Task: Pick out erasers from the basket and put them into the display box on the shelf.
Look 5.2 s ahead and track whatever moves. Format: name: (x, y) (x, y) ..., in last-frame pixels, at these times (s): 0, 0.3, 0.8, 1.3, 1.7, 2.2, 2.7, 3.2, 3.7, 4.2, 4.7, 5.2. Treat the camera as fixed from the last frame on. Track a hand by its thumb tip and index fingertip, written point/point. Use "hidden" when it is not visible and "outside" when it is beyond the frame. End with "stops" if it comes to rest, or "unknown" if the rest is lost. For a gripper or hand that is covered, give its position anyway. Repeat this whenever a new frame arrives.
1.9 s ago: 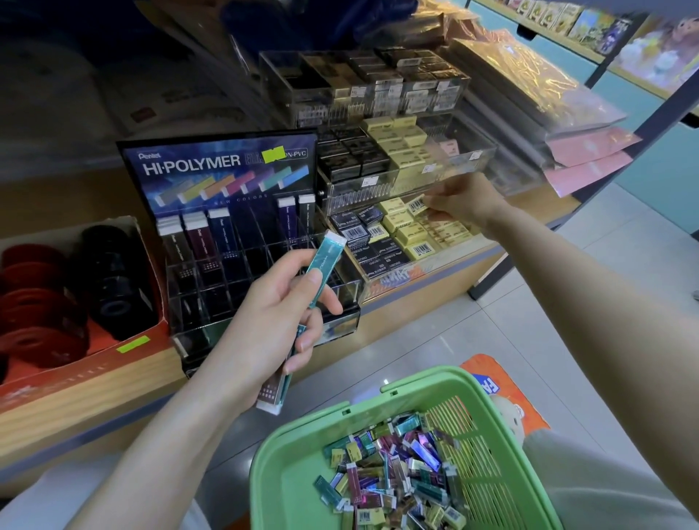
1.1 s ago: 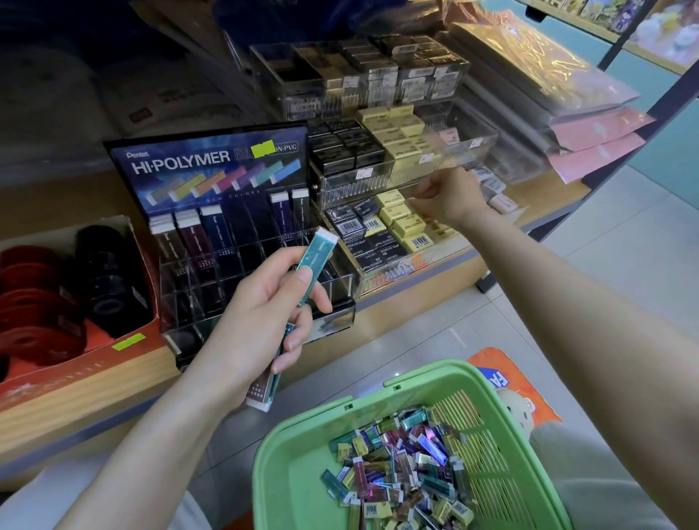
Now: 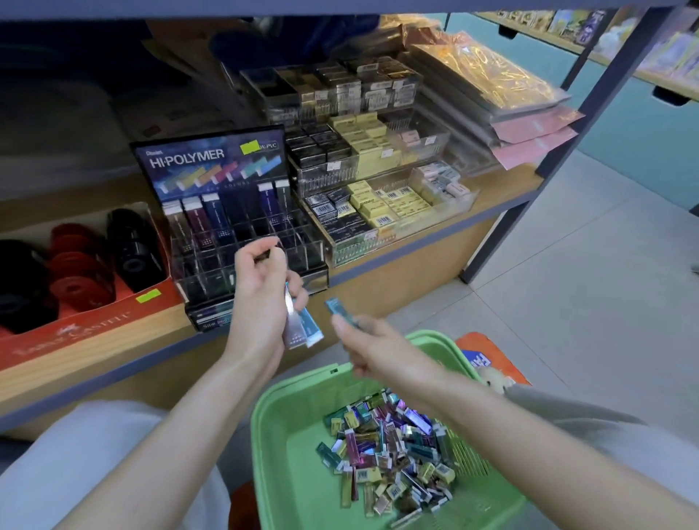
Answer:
slim teal eraser: (343, 315) (324, 336) (311, 316) (266, 188) (242, 205) (233, 208) hidden hidden hidden hidden hidden hidden
slim teal eraser: (308, 326) (303, 310) (294, 298) (188, 249) (162, 237) (173, 233) (203, 209) (235, 200) (242, 201) (236, 211) stops
slim grey eraser: (292, 320) (289, 312) (274, 302) (176, 265) (156, 255) (166, 250) (165, 247) (140, 244) (150, 235) (155, 236) (195, 264) (291, 176)
left hand: (275, 244)/(281, 237) (257, 250)/(266, 242) (270, 288)/(276, 280) (154, 253)/(153, 240) (127, 241)/(122, 227) (137, 238)/(130, 231) (139, 235)/(135, 230) (124, 229)/(141, 225) (115, 234)/(113, 209) (126, 236)/(119, 217) (184, 262)/(155, 238) (229, 275)/(233, 251)
right hand: (328, 318)/(328, 335) (290, 330)/(285, 341) (290, 313)/(278, 329) (268, 179)/(264, 175) (258, 187)/(235, 182) (228, 190)/(227, 178) (208, 187)/(201, 202) (231, 174)/(232, 175) (239, 172)/(235, 170) (226, 190)/(225, 175) (190, 289)/(186, 279) (288, 176)/(291, 175)

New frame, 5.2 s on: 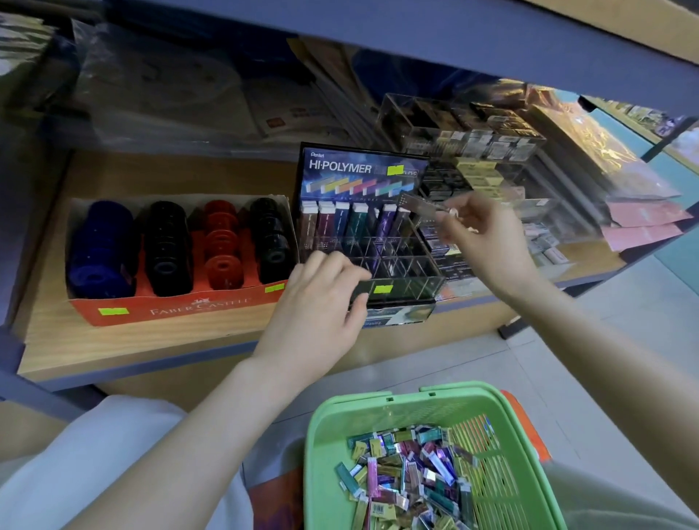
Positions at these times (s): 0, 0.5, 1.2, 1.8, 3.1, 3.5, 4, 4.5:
slim grey eraser: (426, 208) (411, 215) (402, 223) stops
slim gold eraser: hidden hidden hidden hidden (410, 466) (414, 478) (389, 445) (363, 461)
slim teal eraser: (347, 479) (347, 479) (347, 479) (347, 479) hidden hidden (397, 483) (358, 490)
left hand: (365, 291)/(369, 268) (367, 296)/(370, 278) (364, 289)/(365, 281) (377, 418)/(381, 396) (373, 470)/(349, 463) (366, 477)/(360, 490) (399, 434)/(397, 453) (367, 441)/(375, 455)
right hand: (438, 210)/(442, 211) (426, 200)/(423, 192) (412, 218)/(414, 202) (443, 454)/(447, 425) (418, 465)/(418, 461) (417, 473)/(417, 470) (396, 456)/(395, 456) (378, 523)/(383, 484)

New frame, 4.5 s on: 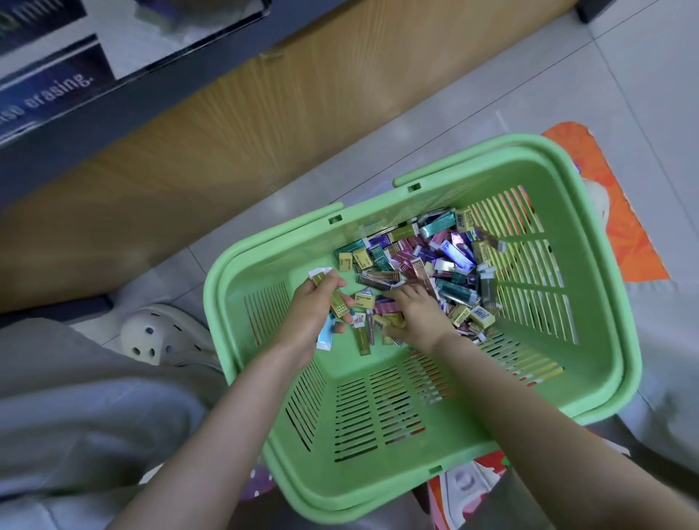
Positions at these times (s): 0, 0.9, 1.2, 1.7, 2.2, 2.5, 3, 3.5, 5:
slim purple eraser: hidden (408, 278) (402, 267) (380, 306) (341, 353) hidden hidden hidden hidden
small yellow eraser: hidden (399, 291) (388, 280) (365, 320) (283, 377) hidden hidden hidden hidden
slim copper-brown eraser: hidden hidden (368, 325) (360, 362) (283, 439) outside hidden hidden (244, 43)
slim gold eraser: (331, 295) (341, 308) (343, 299) (333, 318) (220, 374) hidden hidden hidden outside
slim teal eraser: (325, 332) (335, 343) (346, 352) (316, 427) outside hidden hidden hidden hidden
left hand: (333, 270)/(347, 284) (342, 285)/(354, 295) (360, 286)/(370, 296) (361, 313)/(372, 322) (280, 360)/(298, 396) unknown
right hand: (379, 329)/(383, 289) (397, 301)/(402, 276) (382, 289)/(392, 279) (355, 352)/(364, 306) (337, 387)/(302, 349) unknown

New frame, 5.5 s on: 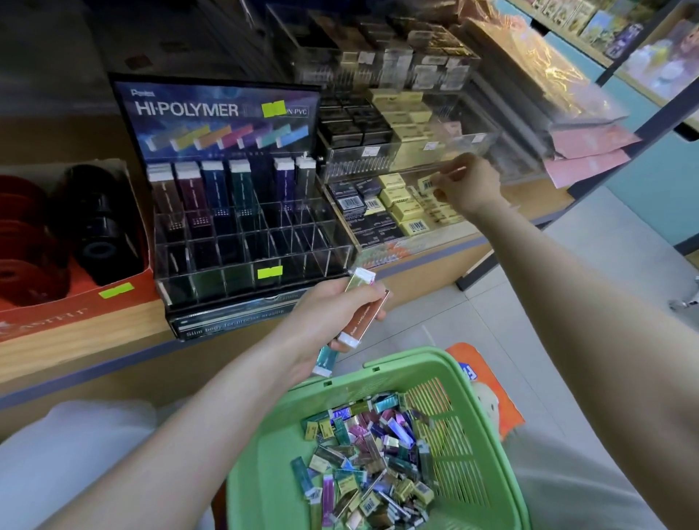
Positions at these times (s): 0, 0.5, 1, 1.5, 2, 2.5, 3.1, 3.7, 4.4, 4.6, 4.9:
slim copper-brown eraser: (364, 319) (365, 320) (364, 321) (398, 326) (439, 281) (241, 177) (169, 194) (145, 190) stops
slim gold eraser: (357, 285) (360, 286) (362, 285) (359, 304) (334, 322) (124, 300) (27, 277) (85, 266) (251, 248) (313, 191) (237, 159)
slim pink eraser: hidden hidden hidden (370, 299) (323, 316) hidden hidden (49, 288) (127, 276) (146, 252) (118, 223)
slim teal eraser: (325, 361) (326, 361) (328, 362) (337, 372) (300, 393) (105, 417) (46, 391) (37, 413) (120, 362) (118, 383) (118, 361)
left hand: (383, 286)/(392, 297) (386, 289)/(389, 296) (379, 292)/(385, 298) (391, 307)/(386, 306) (336, 326)/(344, 329) (149, 304)/(147, 316) (66, 285)/(80, 281) (105, 283)/(110, 274) (140, 270)/(146, 277) (152, 243)/(174, 237) (119, 234)/(132, 239)
right hand: (438, 174)/(444, 173) (433, 192)/(440, 189) (430, 181)/(428, 183) (390, 319)/(398, 346) (443, 284)/(440, 292) (261, 168)/(249, 168) (171, 181)/(160, 173) (129, 221)/(141, 241) (288, 217)/(282, 232) (341, 170)/(345, 171) (262, 142)/(263, 143)

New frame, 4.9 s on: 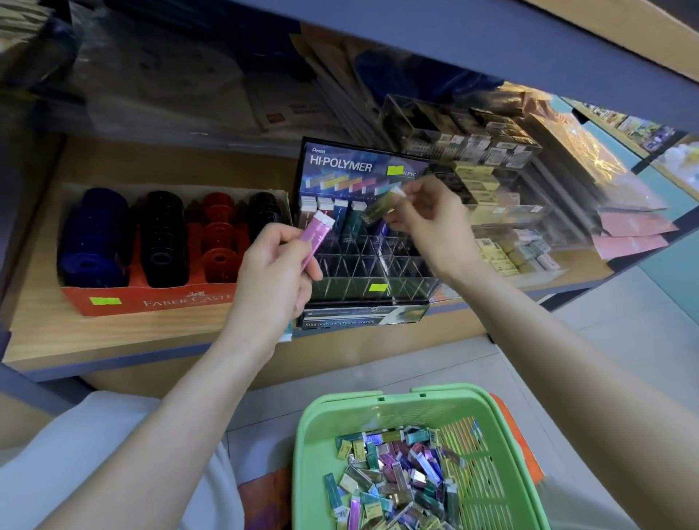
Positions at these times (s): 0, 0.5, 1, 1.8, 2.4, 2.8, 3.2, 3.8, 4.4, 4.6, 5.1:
slim gold eraser: (383, 204) (317, 205) (309, 220) stops
slim pink eraser: (313, 236) (275, 225) (272, 229) (328, 234) (363, 223) (322, 219) stops
slim teal eraser: (287, 331) (262, 321) (258, 323) (290, 295) (264, 216) (266, 245) (252, 236) (315, 284) (371, 208) (357, 217) (354, 221)
left hand: (303, 243)/(314, 248) (264, 235)/(276, 234) (261, 240)/(273, 236) (315, 266)/(297, 231) (262, 215)/(278, 197) (280, 235)/(273, 253) (239, 219)/(237, 226) (322, 263)/(318, 245) (344, 291)/(341, 277) (340, 293)/(339, 280) (339, 292)/(335, 283)
right hand: (394, 194)/(398, 195) (328, 193)/(331, 188) (318, 212)/(318, 203) (352, 228)/(344, 244) (375, 212)/(371, 217) (333, 215)/(326, 215) (328, 217)/(329, 206) (313, 287)/(320, 260) (383, 197)/(386, 196) (368, 211)/(370, 206) (364, 212)/(364, 198)

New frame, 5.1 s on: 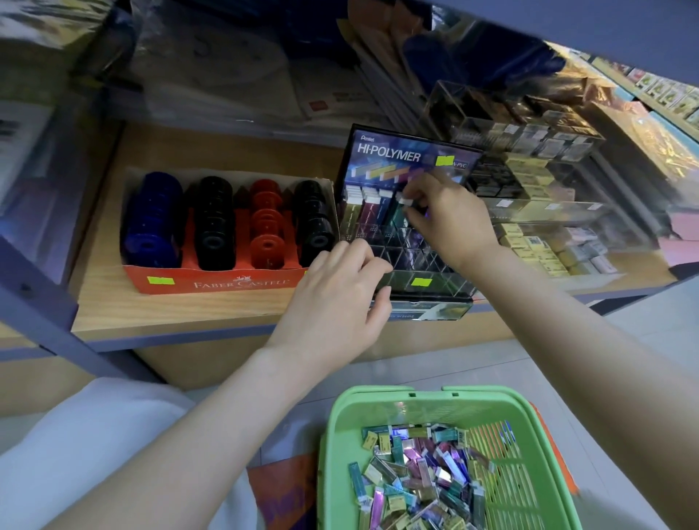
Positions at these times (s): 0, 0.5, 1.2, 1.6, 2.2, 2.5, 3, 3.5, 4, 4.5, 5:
bunch of slim colored erasers: hidden hidden hidden hidden (393, 437) (379, 434) (381, 442) (374, 457) (397, 447) (408, 437) (371, 362)
slim copper-brown eraser: hidden hidden hidden hidden hidden hidden hidden hidden (421, 446) (458, 435) (458, 300)
left hand: (384, 284)/(378, 275) (382, 420)/(381, 402) (387, 385)/(378, 391) (384, 393)/(389, 386) (404, 434)/(400, 446) (389, 437)/(395, 448) (393, 444)/(400, 452) (384, 457)/(384, 464) (405, 447)/(407, 458) (416, 426)/(416, 436) (373, 350)/(384, 348)
right hand: (409, 203)/(410, 189) (479, 378)/(477, 369) (389, 470)/(400, 458) (382, 460)/(388, 462) (399, 461)/(384, 439) (429, 475)/(428, 454) (405, 502)/(419, 473) (402, 479)/(417, 486) (412, 458)/(414, 455) (454, 440)/(455, 438) (455, 288)/(472, 289)

